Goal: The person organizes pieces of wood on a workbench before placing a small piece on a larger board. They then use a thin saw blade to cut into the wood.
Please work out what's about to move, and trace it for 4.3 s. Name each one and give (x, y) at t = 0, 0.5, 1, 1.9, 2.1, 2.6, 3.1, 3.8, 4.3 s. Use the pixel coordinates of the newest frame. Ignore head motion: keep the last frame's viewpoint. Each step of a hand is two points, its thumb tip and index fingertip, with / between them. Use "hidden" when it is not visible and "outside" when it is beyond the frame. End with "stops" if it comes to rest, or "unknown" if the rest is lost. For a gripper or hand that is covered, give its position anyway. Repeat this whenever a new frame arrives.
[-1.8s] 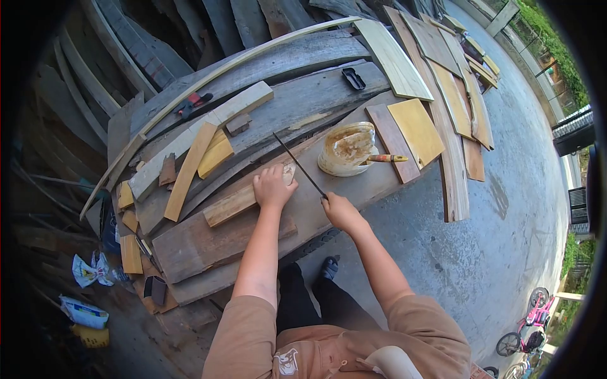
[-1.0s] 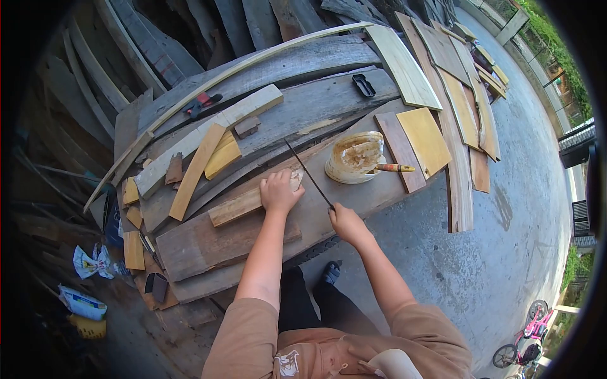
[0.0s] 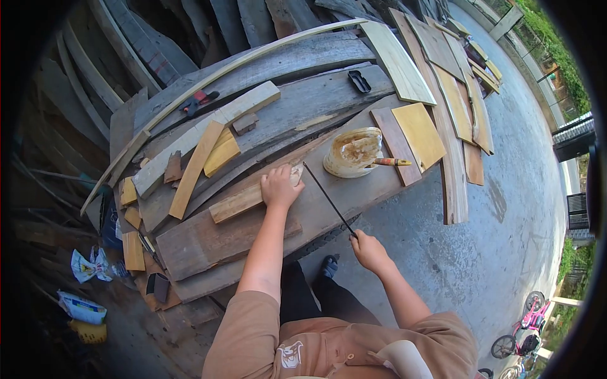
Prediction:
thin dark saw blade: (330, 200) (292, 146) (326, 197) (326, 196) (303, 157) (302, 145) (287, 144) (309, 180) (318, 185)
right hand: (351, 238)/(355, 239) (311, 177)/(316, 181) (346, 234)/(350, 235) (345, 236)/(349, 239) (320, 188)/(323, 190) (315, 181)/(318, 183) (308, 178)/(312, 178) (329, 217)/(334, 217) (343, 217)/(347, 219)

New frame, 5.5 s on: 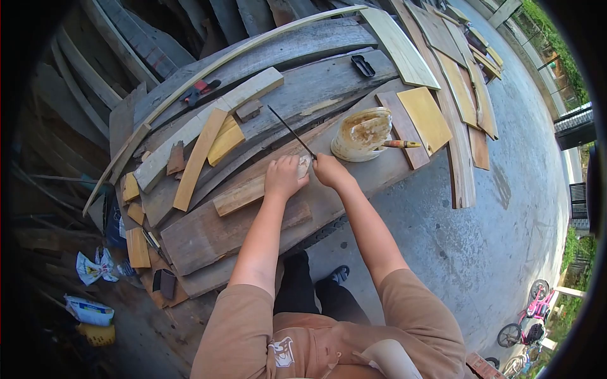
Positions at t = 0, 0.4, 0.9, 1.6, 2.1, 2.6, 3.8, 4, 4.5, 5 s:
thin dark saw blade: (292, 132) (333, 180) (313, 156) (310, 151) (300, 140) (331, 177) (340, 183) (325, 163) (332, 176) (300, 133)
right hand: (313, 160)/(318, 163) (356, 217)/(359, 218) (336, 191)/(339, 193) (333, 184)/(335, 188) (324, 169)/(326, 171) (358, 216)/(360, 216) (364, 220)/(367, 223) (348, 196)/(352, 201) (354, 216)/(356, 218) (318, 165)/(321, 169)

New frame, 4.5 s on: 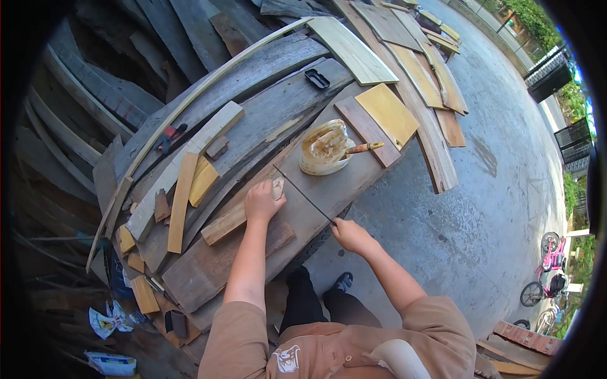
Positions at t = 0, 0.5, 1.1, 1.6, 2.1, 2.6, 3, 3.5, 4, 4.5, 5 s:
thin dark saw blade: (304, 194) (267, 160) (311, 198) (304, 186) (266, 154) (273, 162) (290, 179) (306, 199) (273, 161) (289, 177) (307, 197)
right hand: (333, 227)/(337, 227) (290, 186)/(295, 189) (344, 229)/(347, 228) (335, 216)/(338, 214) (292, 183)/(296, 184) (298, 192)/(302, 194) (317, 208)/(323, 210) (330, 233)/(338, 237) (296, 189)/(303, 196) (312, 205)/(319, 209) (337, 229)/(342, 233)

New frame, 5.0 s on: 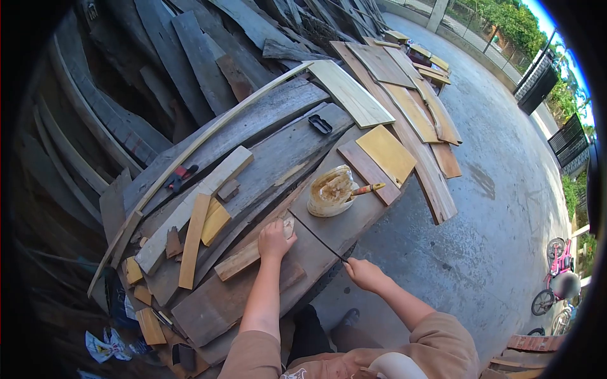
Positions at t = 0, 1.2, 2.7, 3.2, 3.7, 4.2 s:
thin dark saw blade: (317, 237) (300, 207) (304, 214) (289, 198) (316, 226) (313, 223)
pale wood block with shaped end: (254, 251) (260, 239) stops
right hand: (345, 264)/(351, 269) (317, 239)/(322, 242) (325, 243)/(330, 246) (311, 223)/(316, 226) (340, 254)/(345, 257) (334, 251)/(340, 254)

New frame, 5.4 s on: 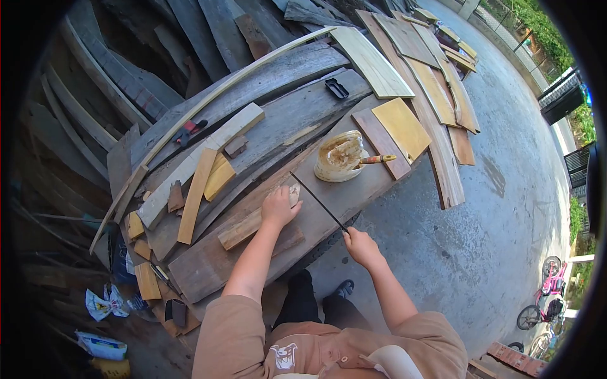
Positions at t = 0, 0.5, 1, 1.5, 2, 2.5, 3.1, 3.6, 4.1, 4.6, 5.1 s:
thin dark saw blade: (319, 202) (318, 197) (300, 179) (320, 204) (291, 168) (293, 164) (323, 207) (305, 179) (315, 193) (298, 172) (329, 211)
right hand: (344, 232)/(350, 237) (348, 224)/(353, 228) (322, 206)/(327, 210) (343, 237)/(348, 240) (313, 197)/(318, 200) (312, 198)/(317, 200) (344, 243)/(348, 243) (326, 206)/(330, 209) (335, 226)/(339, 227) (318, 200)/(323, 203) (352, 246)/(356, 247)

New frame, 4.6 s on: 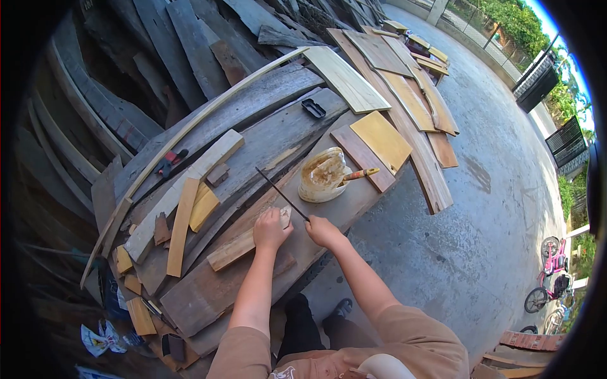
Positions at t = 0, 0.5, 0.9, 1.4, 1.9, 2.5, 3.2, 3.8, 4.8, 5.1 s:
thin dark saw blade: (283, 195) (318, 231) (274, 188) (314, 225) (296, 210) (319, 239) (294, 197) (274, 191) (309, 224) (276, 197)
right hand: (306, 222)/(311, 224) (345, 264)/(349, 264) (297, 213)/(301, 215) (343, 256)/(347, 258) (324, 239)/(327, 240) (347, 261)/(352, 263) (320, 233)/(324, 233) (297, 220)/(302, 224) (340, 252)/(345, 253) (302, 218)/(307, 220)

